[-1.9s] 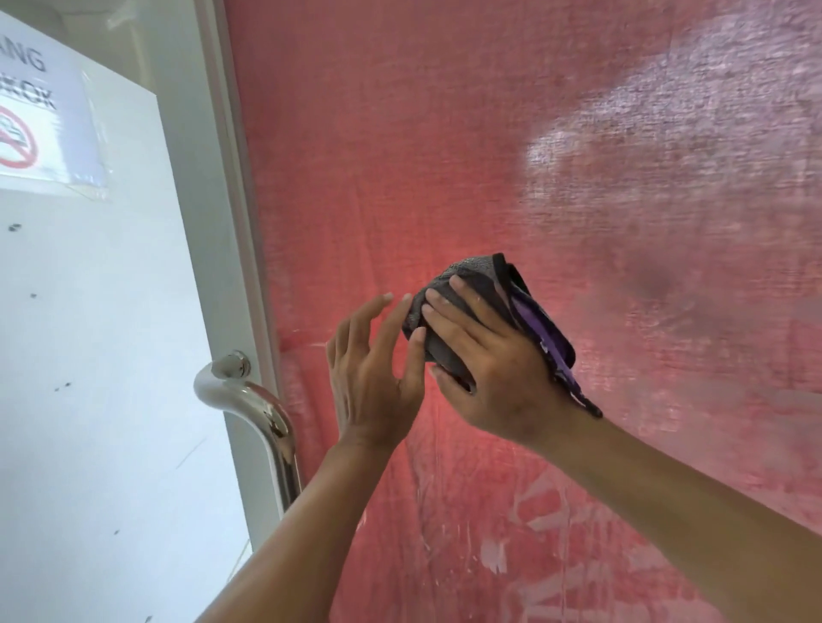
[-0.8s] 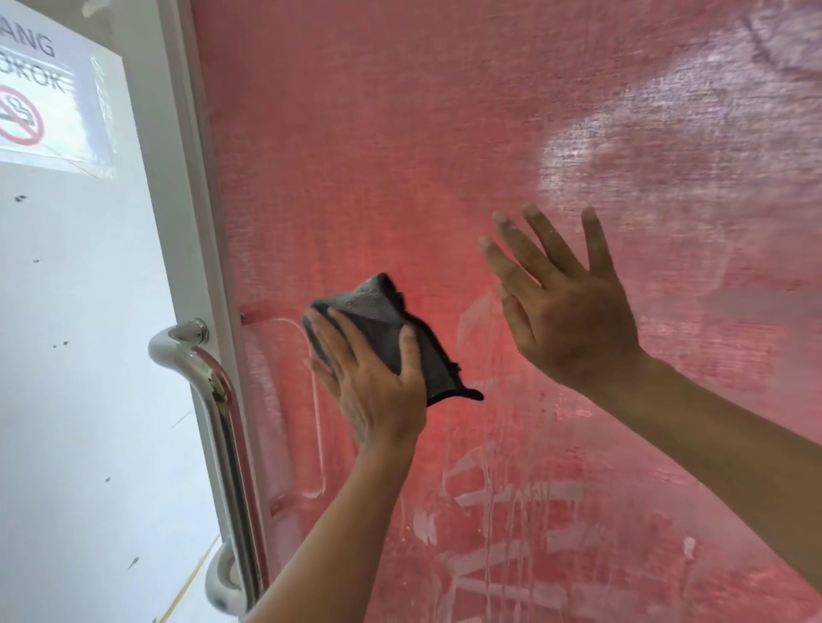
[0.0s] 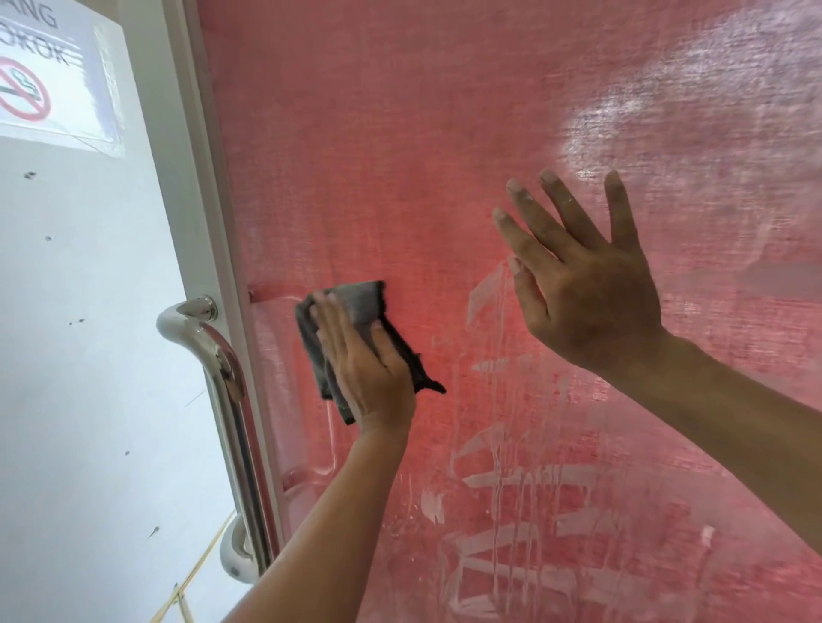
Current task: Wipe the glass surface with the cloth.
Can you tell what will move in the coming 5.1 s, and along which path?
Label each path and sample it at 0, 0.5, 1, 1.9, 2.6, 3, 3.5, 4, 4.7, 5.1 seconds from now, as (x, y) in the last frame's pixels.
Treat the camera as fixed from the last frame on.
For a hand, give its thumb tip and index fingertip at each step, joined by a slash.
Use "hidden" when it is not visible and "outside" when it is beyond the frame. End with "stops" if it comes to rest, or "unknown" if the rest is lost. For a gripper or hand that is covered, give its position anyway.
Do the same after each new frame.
dark gray cleaning cloth: (357, 347) (445, 301) (442, 292) (528, 229) (595, 272) (674, 265) (760, 281) outside outside outside
left hand: (368, 320)/(327, 298) (474, 297)/(451, 243) (464, 267)/(420, 227) (574, 202)/(533, 146) (649, 277)/(663, 209) (746, 270)/(751, 199) outside outside outside outside
right hand: (526, 251)/(513, 203) (559, 238)/(547, 190) (654, 262)/(667, 194) (718, 269)/(776, 189) (757, 282)/outside outside outside outside outside outside

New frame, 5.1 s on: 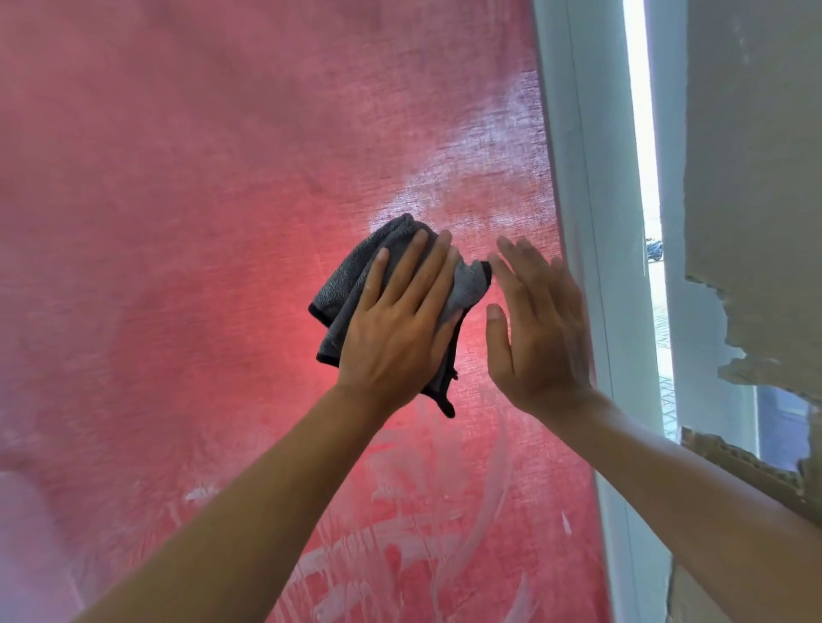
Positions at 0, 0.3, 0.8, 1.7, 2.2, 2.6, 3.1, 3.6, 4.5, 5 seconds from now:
dark gray cleaning cloth: (398, 306) (386, 307) (404, 310) (472, 245) (438, 204) (392, 215) (359, 264) (345, 309) (394, 337) (370, 316)
left hand: (451, 296)/(441, 244) (436, 308)/(429, 248) (337, 266)/(340, 219) (328, 246)/(317, 189) (317, 241)/(307, 184) (295, 236)/(280, 177) (272, 268)/(259, 211) (261, 317)/(248, 260) (239, 349)/(231, 295) (240, 347)/(232, 293)
right hand: (501, 300)/(501, 249) (458, 282)/(444, 269) (403, 310)/(396, 260) (430, 253)/(435, 219) (394, 221)/(395, 174) (353, 232)/(349, 190) (327, 280)/(317, 240) (315, 327)/(305, 288) (357, 343)/(363, 300) (325, 324)/(333, 284)

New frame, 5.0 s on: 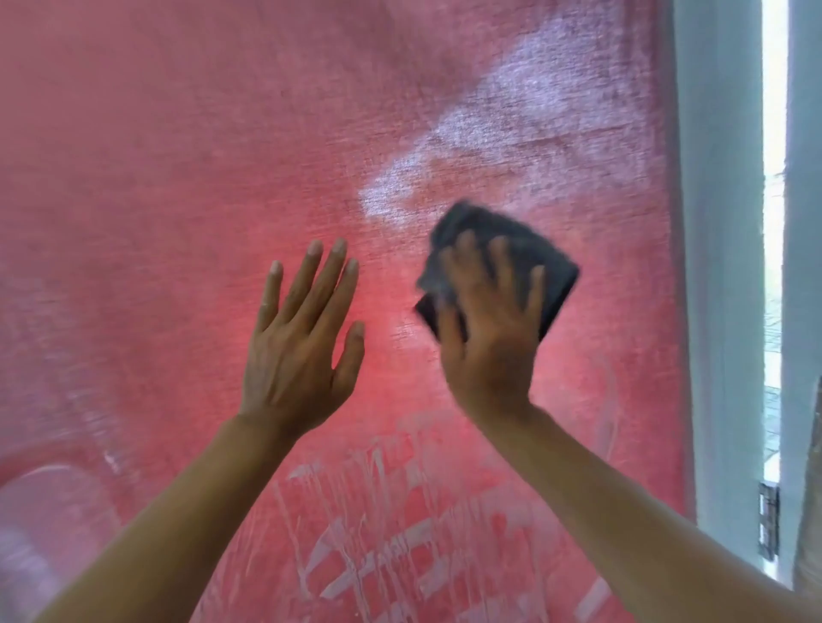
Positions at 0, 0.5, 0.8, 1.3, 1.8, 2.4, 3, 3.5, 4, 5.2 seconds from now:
dark gray cleaning cloth: (496, 276) (395, 302) (377, 276) (292, 303) (199, 333) (139, 381) (133, 512) (186, 404) (205, 429) (378, 473)
left hand: (353, 313)/(345, 255) (251, 348)/(233, 289) (234, 356)/(222, 298) (161, 371)/(149, 313) (78, 367)/(83, 309) (36, 380)/(35, 320) (31, 382)/(31, 321) (67, 390)/(65, 325) (86, 413)/(72, 348) (222, 479)/(206, 434)
right hand: (446, 286)/(452, 244) (350, 319)/(345, 279) (331, 284)/(333, 247) (248, 314)/(250, 276) (151, 342)/(156, 303) (94, 395)/(91, 357) (113, 529)/(89, 494) (148, 408)/(157, 368) (169, 441)/(156, 407) (344, 480)/(342, 446)

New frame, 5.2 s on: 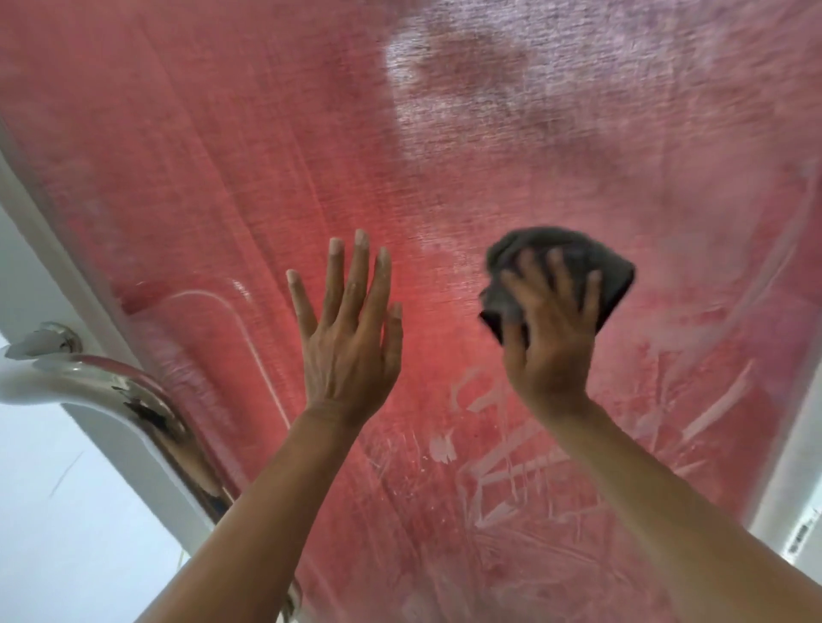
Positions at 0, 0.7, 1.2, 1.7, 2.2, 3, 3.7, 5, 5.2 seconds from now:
dark gray cleaning cloth: (554, 288) (554, 283) (550, 289) (573, 285) (623, 275) (745, 171) (652, 235) (647, 230) (741, 160)
left hand: (383, 296)/(370, 246) (434, 282)/(438, 232) (435, 286)/(439, 233) (482, 251)/(498, 202) (529, 238)/(545, 190) (530, 240)/(547, 186) (533, 239)/(551, 185) (536, 237)/(553, 184) (544, 228)/(559, 177)
right hand: (511, 297)/(508, 264) (511, 291)/(508, 256) (512, 300)/(505, 264) (539, 291)/(535, 255) (584, 286)/(584, 246) (695, 173)/(700, 138) (626, 249)/(606, 219) (615, 246)/(601, 213) (696, 168)/(690, 134)

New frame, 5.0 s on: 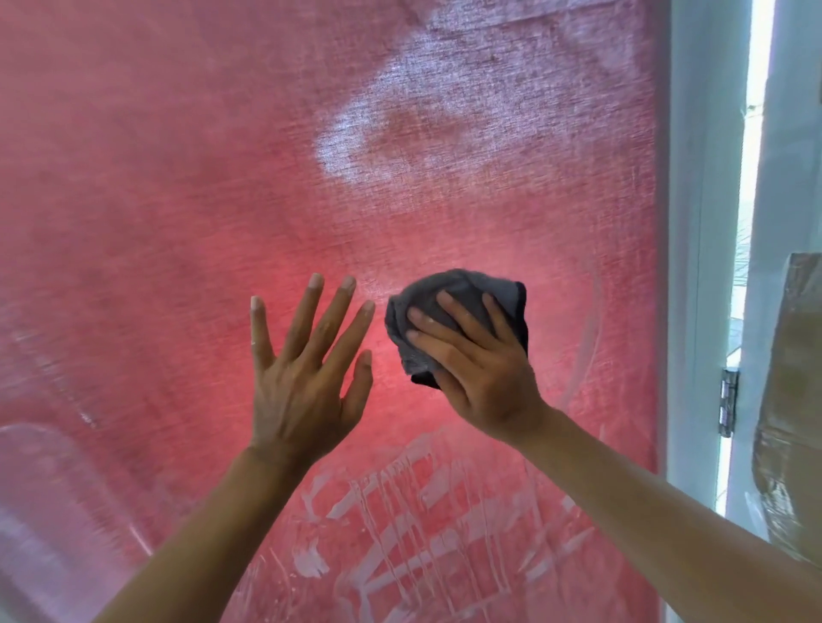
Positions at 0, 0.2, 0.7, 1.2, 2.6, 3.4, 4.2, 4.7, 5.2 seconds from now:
dark gray cleaning cloth: (457, 328) (520, 264) (582, 259) (571, 286) (558, 287) (627, 305) (642, 360) (638, 349) (606, 357)
left hand: (358, 343)/(360, 295) (362, 334)/(365, 289) (462, 274)/(469, 226) (468, 274)/(471, 224) (464, 279)/(470, 227) (487, 311)/(496, 263) (500, 357)/(515, 318) (498, 356)/(515, 325) (474, 372)/(488, 339)
right hand: (432, 344)/(416, 315) (485, 272)/(479, 242) (548, 268)/(546, 235) (541, 295)/(529, 265) (529, 296)/(519, 265) (596, 307)/(595, 280) (614, 361)/(627, 332) (613, 349)/(639, 320) (582, 359)/(592, 330)

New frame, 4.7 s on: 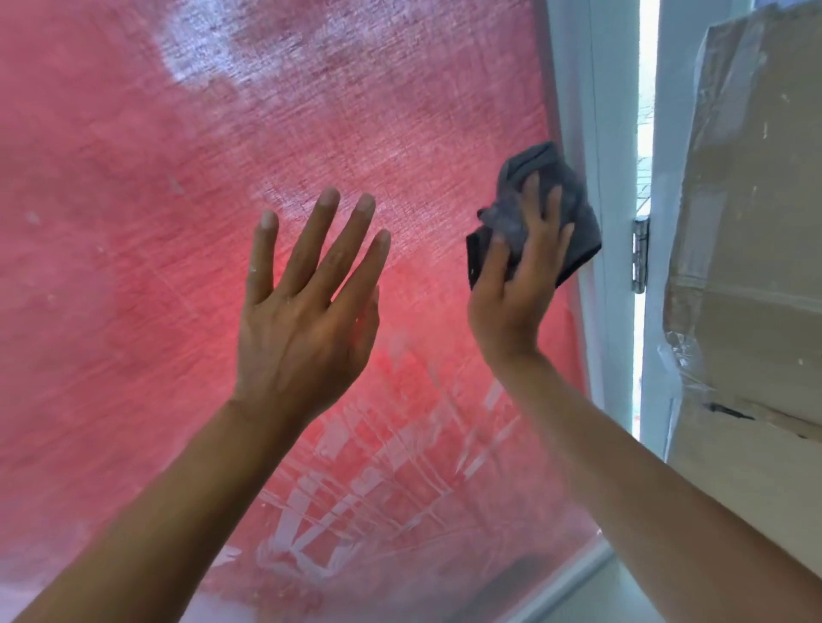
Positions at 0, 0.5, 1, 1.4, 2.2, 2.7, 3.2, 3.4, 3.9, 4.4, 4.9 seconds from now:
dark gray cleaning cloth: (534, 221) (496, 241) (498, 234) (478, 264) (394, 355) (375, 348) (364, 346) (356, 349) (351, 404) (337, 407) (328, 380)
left hand: (357, 275)/(368, 228) (331, 303)/(337, 256) (321, 309)/(327, 261) (320, 309)/(327, 262) (277, 362)/(271, 318) (240, 380)/(215, 333) (199, 420)/(170, 377) stops
right hand: (506, 228)/(530, 182) (469, 250)/(475, 209) (471, 241)/(489, 196) (449, 271)/(449, 231) (367, 381)/(344, 351) (348, 376)/(321, 342) (333, 369)/(316, 331) (318, 369)/(311, 326) (317, 425)/(308, 383) (304, 431)/(289, 393) (292, 418)/(283, 380)

